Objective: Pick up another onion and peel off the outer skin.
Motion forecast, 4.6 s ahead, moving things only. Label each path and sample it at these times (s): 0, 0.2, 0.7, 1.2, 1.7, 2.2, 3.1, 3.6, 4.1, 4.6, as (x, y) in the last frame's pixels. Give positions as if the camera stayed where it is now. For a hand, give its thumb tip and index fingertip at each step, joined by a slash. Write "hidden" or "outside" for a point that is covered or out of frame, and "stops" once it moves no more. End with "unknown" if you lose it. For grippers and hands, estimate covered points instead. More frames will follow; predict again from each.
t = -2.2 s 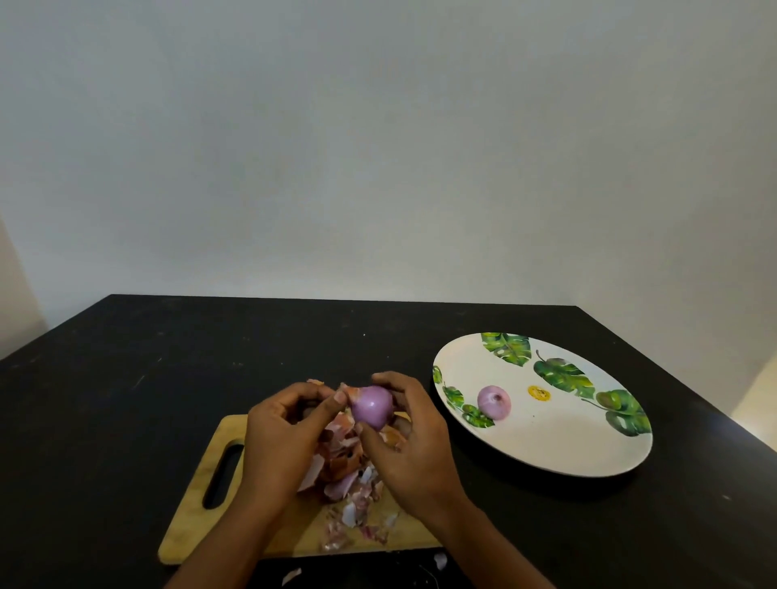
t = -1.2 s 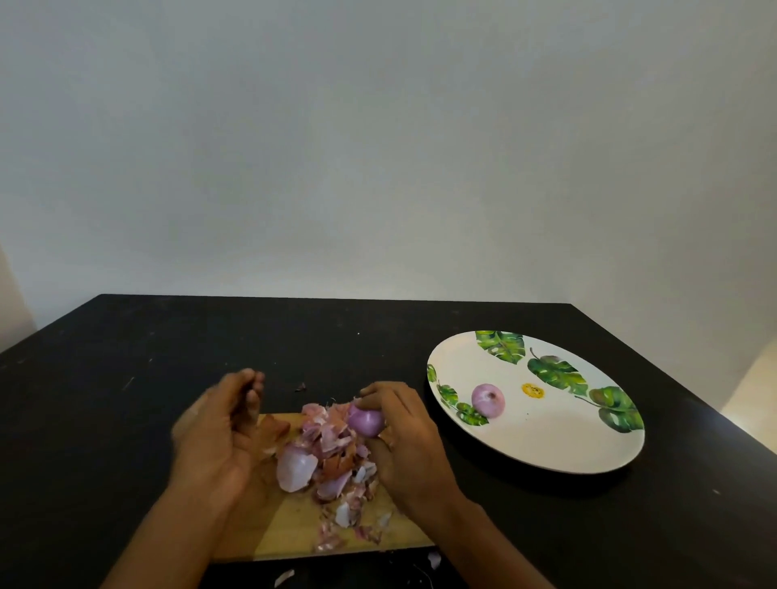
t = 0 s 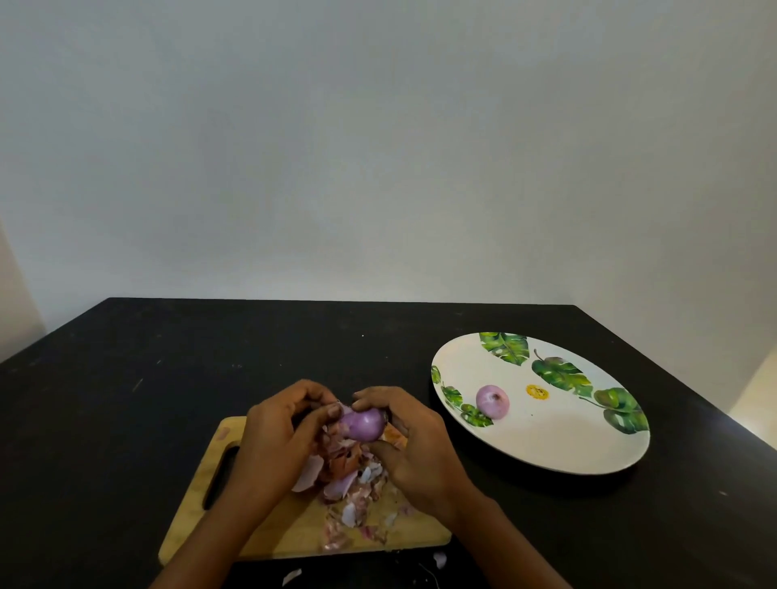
small purple onion: (364, 424) (365, 421) (385, 403) (364, 417) (363, 426) (365, 421) (359, 420) (357, 425) (355, 426) (351, 428)
left hand: (329, 405)/(340, 407) (326, 399)/(333, 399) (327, 404)/(332, 387) (343, 407)/(344, 399) (348, 422)/(342, 404) (347, 414)/(326, 372) (332, 403)/(319, 393) (336, 403)/(322, 386) (333, 404)/(325, 388) (332, 399)/(326, 407)
right hand: (361, 433)/(354, 403) (359, 430)/(357, 399) (361, 418)/(385, 382) (355, 426)/(354, 392) (361, 432)/(348, 398) (351, 449)/(361, 393) (337, 436)/(364, 400) (338, 442)/(357, 408) (335, 442)/(352, 406) (337, 444)/(351, 401)

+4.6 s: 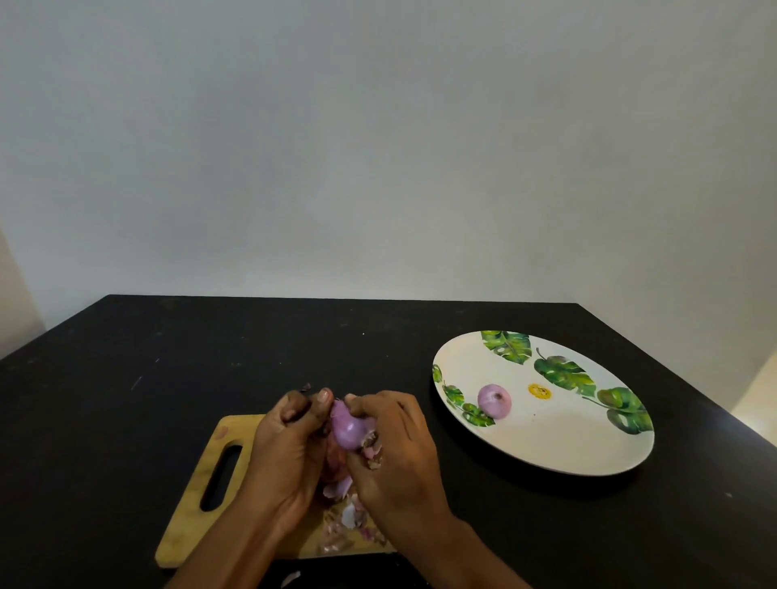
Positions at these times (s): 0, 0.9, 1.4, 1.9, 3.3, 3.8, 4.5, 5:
small purple onion: (351, 429) (353, 424) (359, 412) (371, 408) (372, 437) (371, 442) (369, 438) (367, 434)
left hand: (332, 398)/(326, 407) (332, 403)/(327, 396) (316, 391)/(317, 376) (336, 401)/(337, 388) (367, 423)/(350, 387) (363, 429)/(345, 395) (361, 422)/(345, 385) (357, 418)/(346, 386)
right hand: (336, 444)/(351, 401) (328, 451)/(368, 399) (335, 435)/(368, 396) (375, 392)/(361, 396) (378, 402)/(361, 452) (375, 407)/(359, 461) (374, 404)/(355, 455) (375, 402)/(355, 448)

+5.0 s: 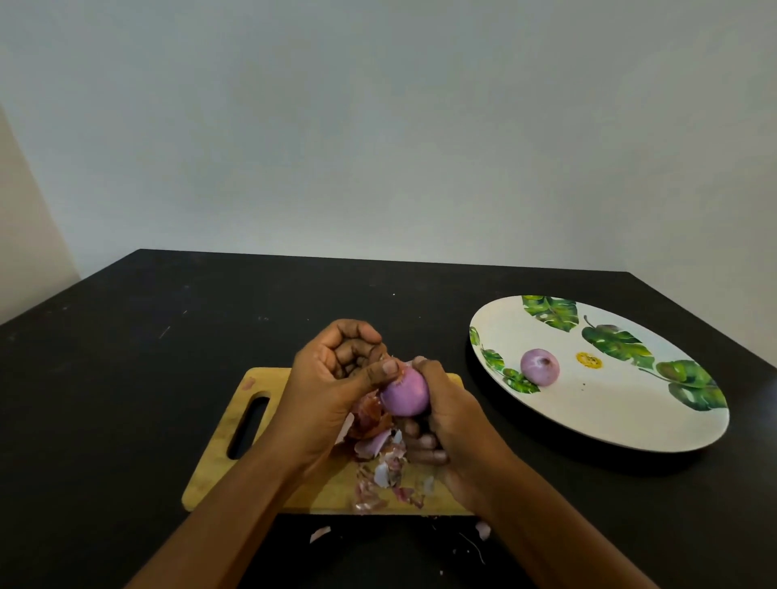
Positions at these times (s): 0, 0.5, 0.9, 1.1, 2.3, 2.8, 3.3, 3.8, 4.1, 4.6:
small purple onion: (404, 390) (397, 357) (409, 349) (402, 356) (387, 372) (390, 362) (415, 354) (425, 368) (424, 380) (427, 377)
left hand: (396, 369)/(382, 336) (376, 348)/(359, 324) (353, 336)/(346, 307) (363, 339)/(368, 328) (363, 343)/(350, 328) (354, 338)/(330, 348) (363, 348)/(365, 334) (394, 363)/(407, 338) (392, 361)/(396, 350) (413, 366)/(392, 364)
right hand: (412, 358)/(389, 405) (404, 353)/(390, 338) (414, 351)/(402, 333) (418, 349)/(389, 353) (396, 359)/(375, 365) (380, 376)/(392, 345) (425, 346)/(405, 349) (423, 329)/(396, 374) (414, 345)/(407, 395) (419, 342)/(413, 374)

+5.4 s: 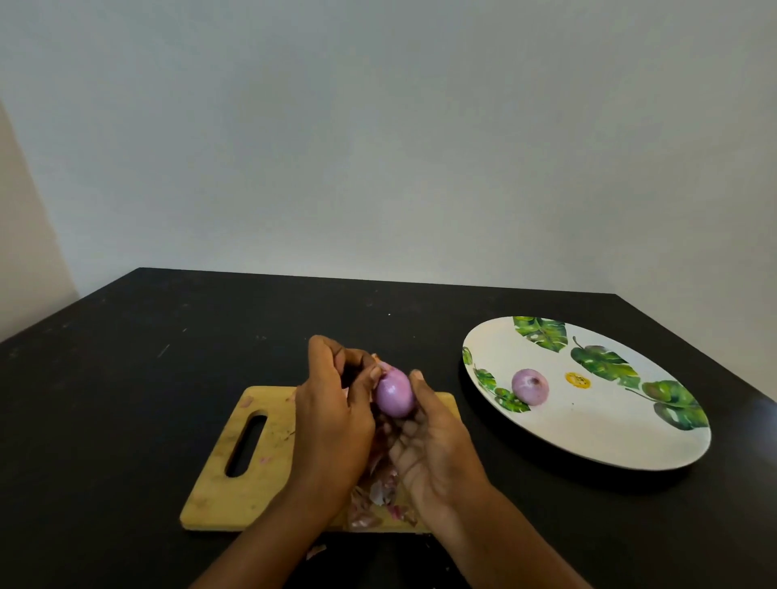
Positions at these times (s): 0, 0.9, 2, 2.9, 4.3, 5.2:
small purple onion: (395, 392) (392, 383) (397, 386) (404, 381) (403, 376) (463, 370)
left hand: (374, 364)/(364, 361) (375, 359)/(390, 385) (374, 365)/(386, 397) (352, 355)/(363, 351) (369, 356)/(398, 369) (434, 411)/(429, 440)
right hand: (408, 377)/(379, 389) (400, 371)/(383, 366) (404, 371)/(379, 377) (414, 365)/(393, 373) (399, 365)/(397, 355) (481, 343)/(436, 359)

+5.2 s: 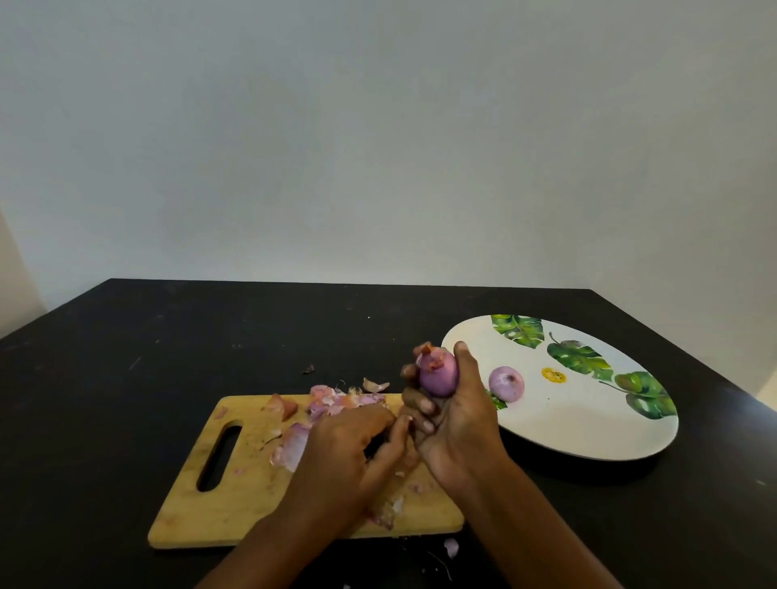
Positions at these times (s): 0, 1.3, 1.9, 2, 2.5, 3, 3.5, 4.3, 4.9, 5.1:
small purple onion: (437, 370) (391, 378) (382, 373) (376, 377) (363, 383) (364, 384) (367, 389) (376, 387) stops
left hand: (406, 413)/(402, 442) (361, 378)/(342, 351) (355, 376)/(346, 358) (344, 372)/(331, 365) (330, 356)/(312, 366) (312, 333)/(317, 355) (332, 369)/(311, 369) (329, 362)/(312, 319) (358, 390)/(350, 366) (351, 386)/(342, 371)
right hand: (454, 343)/(410, 361) (401, 362)/(386, 356) (384, 379)/(374, 346) (376, 384)/(369, 350) (358, 400)/(360, 359) (362, 393)/(359, 361) (370, 384)/(355, 364) (378, 388)/(365, 360) (398, 390)/(372, 357) (383, 386)/(365, 360)

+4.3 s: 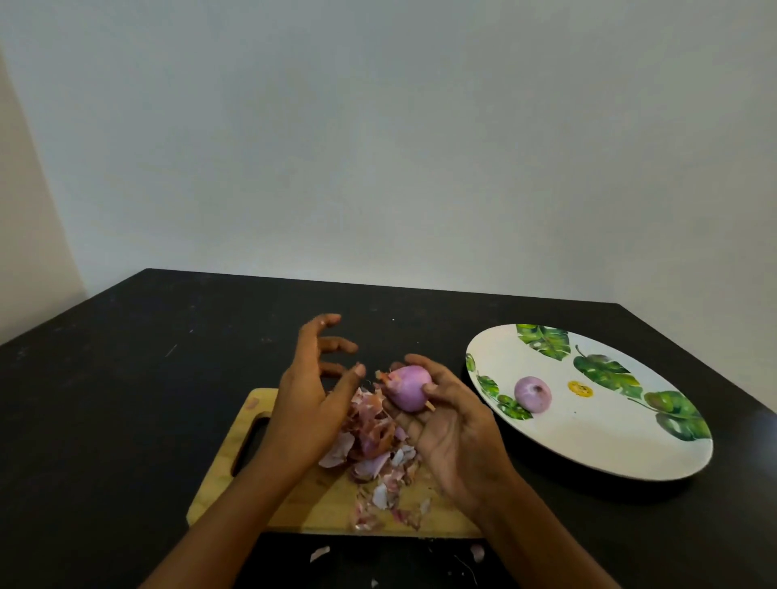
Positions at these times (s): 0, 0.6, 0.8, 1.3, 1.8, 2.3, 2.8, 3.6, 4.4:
small purple onion: (408, 389) (416, 384) (411, 386) (403, 392) (408, 380) (398, 389) (394, 389) (422, 372) (427, 379)
left hand: (363, 361)/(349, 318) (391, 390)/(384, 367) (384, 386)/(376, 371) (375, 381)/(368, 372) (385, 374)/(371, 344) (375, 373)/(362, 345) (367, 368)/(361, 348) (356, 357)/(372, 357) (392, 371)/(394, 358)
right hand: (411, 389)/(398, 361) (430, 393)/(405, 359) (415, 388)/(397, 361) (416, 389)/(387, 369) (420, 368)/(390, 364) (402, 390)/(386, 367) (381, 407)/(401, 368) (408, 378)/(425, 353) (430, 362)/(406, 373)

